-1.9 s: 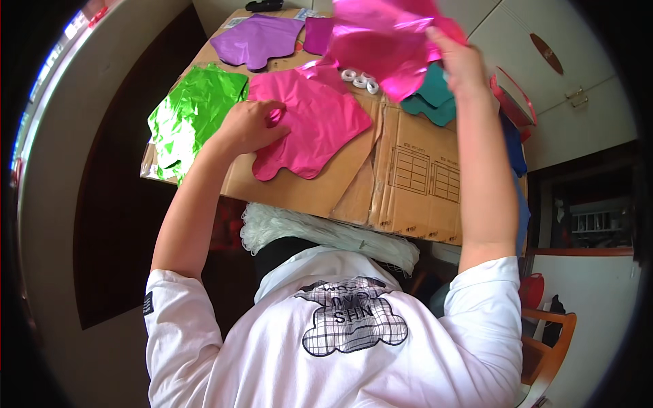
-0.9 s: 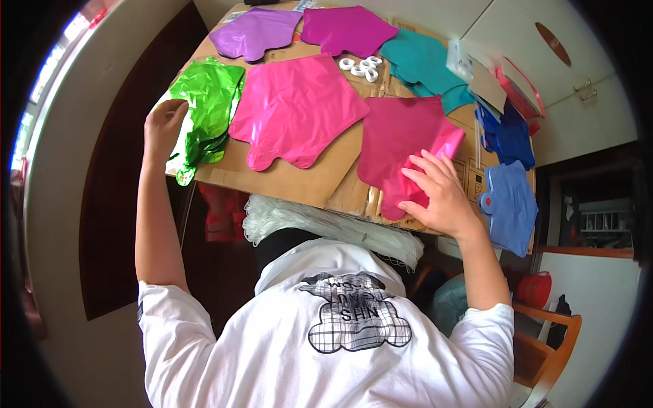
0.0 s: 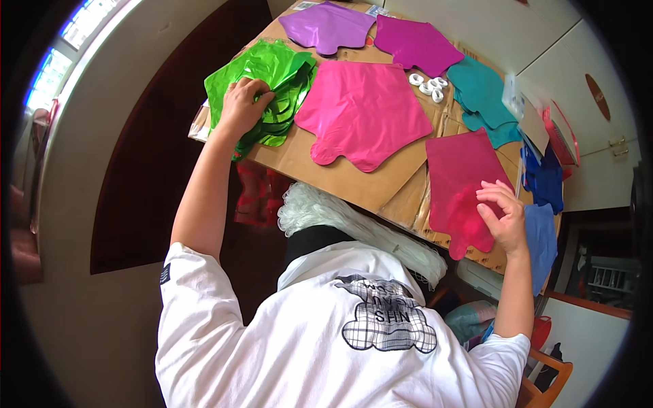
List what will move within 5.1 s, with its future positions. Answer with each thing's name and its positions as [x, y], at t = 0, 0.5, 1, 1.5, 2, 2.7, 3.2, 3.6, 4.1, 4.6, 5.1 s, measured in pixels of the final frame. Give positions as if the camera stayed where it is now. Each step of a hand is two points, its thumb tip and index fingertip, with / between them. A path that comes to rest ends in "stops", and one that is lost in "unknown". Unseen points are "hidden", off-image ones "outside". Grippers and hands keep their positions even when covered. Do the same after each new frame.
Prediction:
green foil balloon: [257, 87] [259, 82] [259, 80] [259, 79] [258, 76] [169, 50] [465, 155] [465, 181] [441, 173] stops
left hand: [273, 95]/[266, 91] [289, 118]/[283, 108] [277, 112]/[267, 110] [271, 93]/[265, 100] [257, 85]/[254, 88] [164, 51]/[161, 32] [455, 233]/[474, 215] [332, 41]/[325, 40] [341, 38]/[332, 36] [288, 31]/[284, 31] [289, 48]/[285, 33]
right hand: [481, 205]/[482, 199] [333, 103]/[338, 105] [318, 103]/[321, 102] [298, 112]/[302, 110] [275, 98]/[286, 89] [279, 76]/[292, 59] [497, 167]/[497, 170] [500, 194]/[504, 199] [505, 145]/[516, 144] [307, 35]/[322, 32] [310, 37]/[323, 29]

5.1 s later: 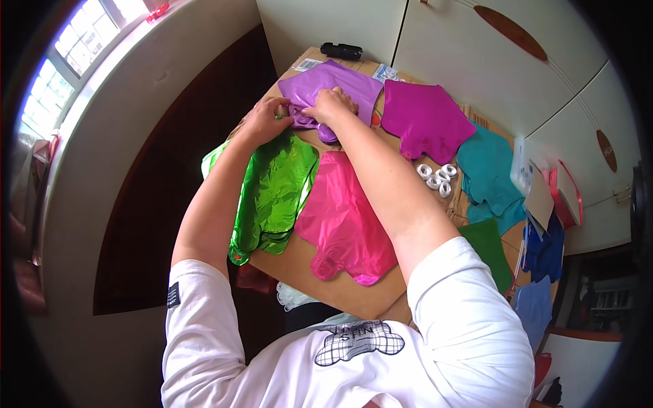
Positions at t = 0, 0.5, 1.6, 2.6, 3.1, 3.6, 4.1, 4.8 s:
light purple foil balloon: [329, 94] [314, 93] [470, 274] [490, 225] stops
magenta foil balloon: [426, 120] [426, 120] [426, 120] [426, 111] [529, 112] [502, 228] [483, 275] [453, 274]
left hand: [291, 120]/[287, 100] [283, 125]/[287, 109] [330, 125]/[332, 110] [388, 114]/[391, 105] [389, 122]/[389, 116] [521, 213]/[515, 221] [478, 256]/[474, 259] [492, 198]/[487, 176]
right hand: [313, 106]/[327, 96] [320, 82]/[320, 84] [444, 296]/[451, 297] [404, 113]/[409, 117] [547, 112]/[547, 104] [503, 267]/[509, 264] [524, 280]/[523, 271] [499, 285]/[507, 285]

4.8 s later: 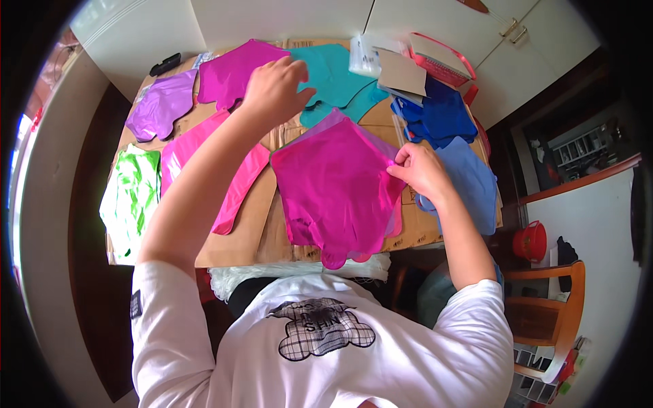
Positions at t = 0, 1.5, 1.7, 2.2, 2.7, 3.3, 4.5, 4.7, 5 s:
teal foil balloon: [332, 73] [331, 69] [332, 66] [331, 66] [331, 68] [327, 70] [318, 162] [313, 182] [320, 204]
left hand: [314, 94]/[299, 79] [334, 80]/[326, 80] [341, 93]/[336, 84] [329, 97]/[334, 96] [331, 94]/[329, 90] [333, 75]/[322, 81] [352, 213]/[350, 205] [364, 239]/[354, 219] [412, 177]/[395, 166]
right hand: [391, 170]/[402, 166] [353, 112]/[350, 105] [353, 111]/[350, 104] [354, 107]/[353, 98] [354, 104]/[354, 93] [348, 104]/[351, 105] [381, 76]/[379, 76] [413, 109]/[409, 107] [452, 129]/[452, 129]

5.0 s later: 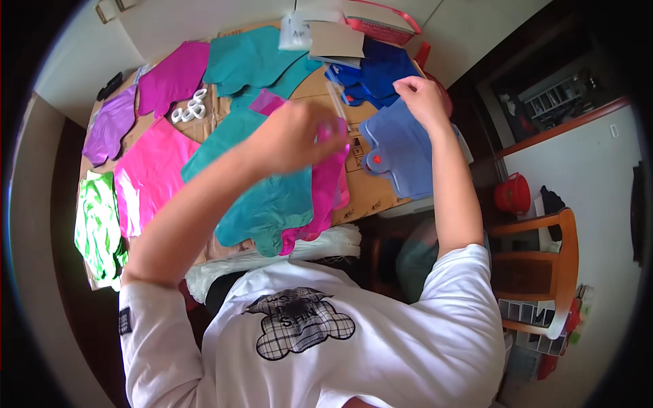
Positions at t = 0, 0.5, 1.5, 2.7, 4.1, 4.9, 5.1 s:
dark blue foil balloon: [380, 71] [388, 68] [373, 9] [252, 154] stops
light blue foil balloon: [406, 148] [406, 148] [406, 148] [420, 144] [418, 145] stops
left hand: [347, 141]/[329, 133] [381, 82]/[377, 79] outside [414, 159]/[412, 151] [419, 161]/[410, 158] [416, 148]/[403, 146] [415, 140]/[404, 141]
right hand: [396, 85]/[397, 85] [405, 90]/[407, 93] [385, 92]/[398, 65] [445, 129]/[447, 130] [428, 184]/[430, 177] [414, 195]/[419, 190] [426, 167]/[428, 163]

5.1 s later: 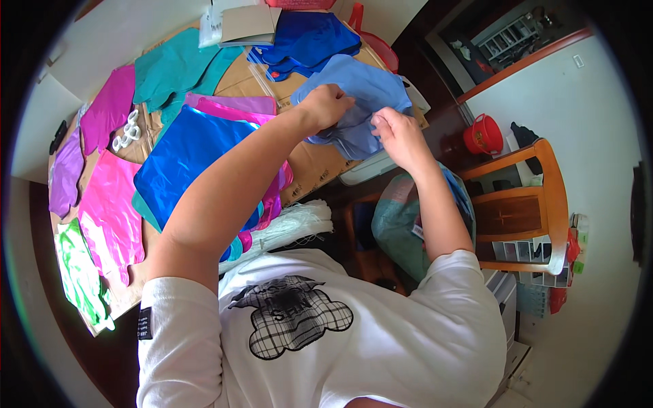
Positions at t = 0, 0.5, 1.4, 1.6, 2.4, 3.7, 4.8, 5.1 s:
teal foil balloon: [143, 210] [143, 210] [143, 210] [143, 210] [143, 210] [158, 232] [157, 230] [165, 226]
dark blue foil balloon: [186, 157] [186, 157] [186, 157] [186, 157] [186, 157] [161, 225] [167, 222] [175, 220]
light blue foil balloon: [354, 100] [332, 31] [210, 113] [200, 134] [225, 151] [239, 185] [247, 185] [250, 187]
left hand: [354, 99]/[344, 103] outside [95, 169]/[99, 166] [122, 207]/[121, 204] [233, 226]/[255, 228] [253, 239]/[263, 252] [268, 253]/[278, 258] [278, 246]/[291, 251]
right hand: [372, 124]/[374, 119] [367, 129]/[379, 115] [258, 72]/[266, 64] [239, 93]/[239, 92] [227, 116]/[225, 82] [238, 135]/[246, 111] [228, 132]/[233, 131] [165, 141]/[196, 99]

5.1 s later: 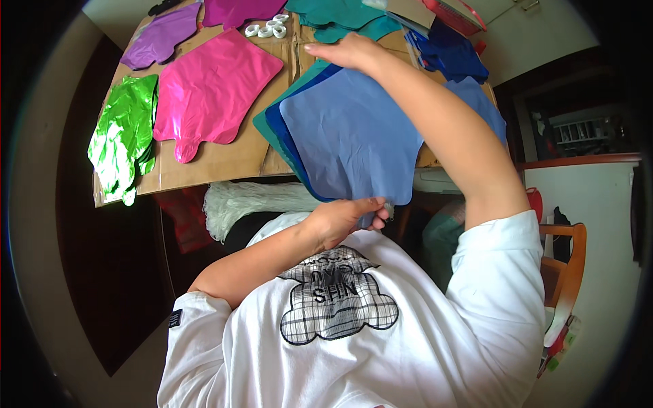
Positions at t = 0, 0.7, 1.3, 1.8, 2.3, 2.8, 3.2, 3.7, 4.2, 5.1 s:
teal foil balloon: [265, 128] [294, 126] [285, 106] [285, 106] hidden hidden hidden hidden hidden hidden
dark blue foil balloon: [278, 128] [297, 123] hidden hidden hidden hidden hidden hidden hidden hidden
light blue foil balloon: [353, 141] [366, 141] [356, 135] [354, 136] [359, 138] [362, 134] [356, 133] [355, 130] [355, 125] [352, 122]
left hand: [380, 197]/[386, 209] [376, 191]/[381, 199] [361, 181]/[375, 195] [374, 195]/[378, 202] [374, 191]/[379, 200] [368, 192]/[373, 201] [349, 184]/[369, 193] [370, 183]/[376, 193] [368, 180]/[375, 186] [370, 179]/[374, 188]
right hand: [308, 55]/[344, 41] [349, 65]/[357, 65] [376, 76]/[367, 65] [341, 61]/[357, 61] [357, 62]/[359, 66] [374, 72]/[364, 65] [371, 66]/[360, 60] [367, 65]/[357, 59] [364, 62]/[354, 55] [357, 58]/[348, 52]

